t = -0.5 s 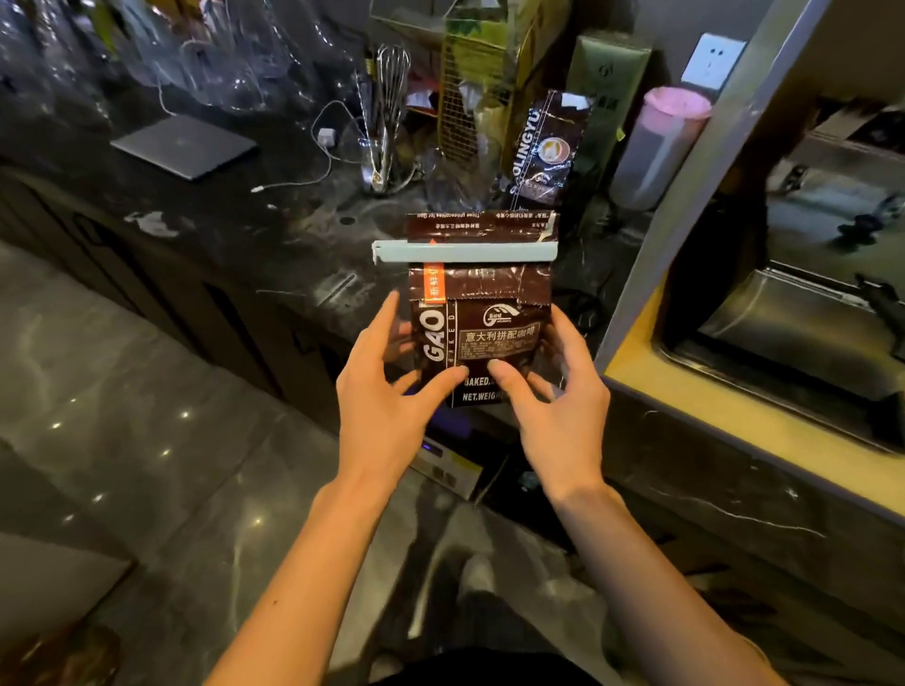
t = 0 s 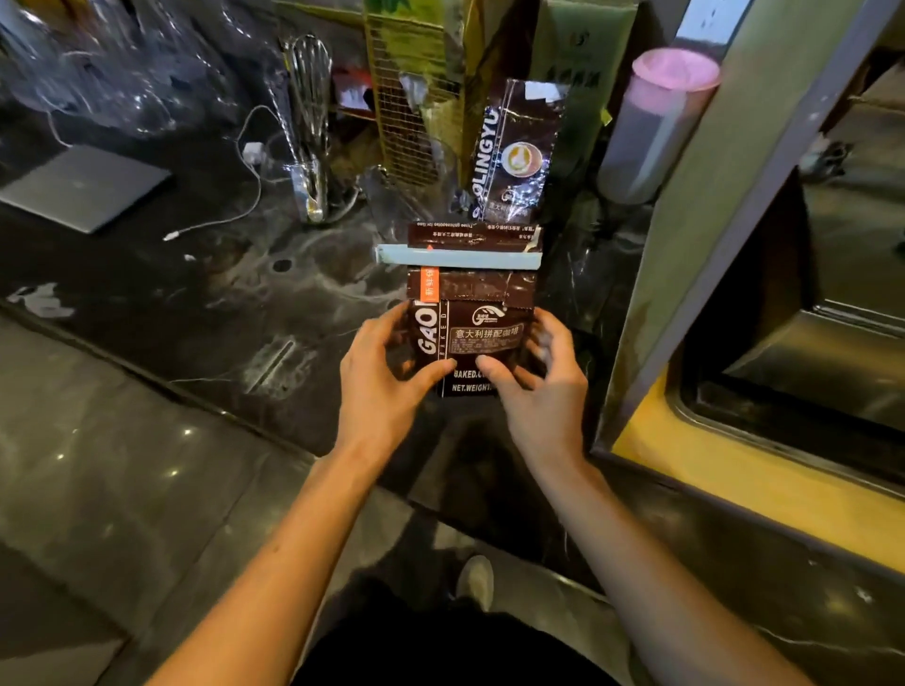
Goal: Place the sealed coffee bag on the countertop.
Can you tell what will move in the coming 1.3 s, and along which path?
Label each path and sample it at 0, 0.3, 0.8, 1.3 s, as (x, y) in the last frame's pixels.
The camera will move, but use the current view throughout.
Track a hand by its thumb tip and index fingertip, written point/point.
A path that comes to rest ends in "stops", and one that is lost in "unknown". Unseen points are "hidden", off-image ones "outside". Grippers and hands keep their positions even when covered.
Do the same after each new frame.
brown coffee bag with light blue sealing clip: (472, 310) (488, 278) (475, 263) (483, 266)
left hand: (453, 364)/(416, 302) (466, 318)/(443, 259) (453, 293)/(443, 250) (461, 302)/(448, 248)
right hand: (483, 358)/(530, 305) (491, 316)/(531, 280) (471, 295)/(507, 278) (475, 307)/(519, 280)

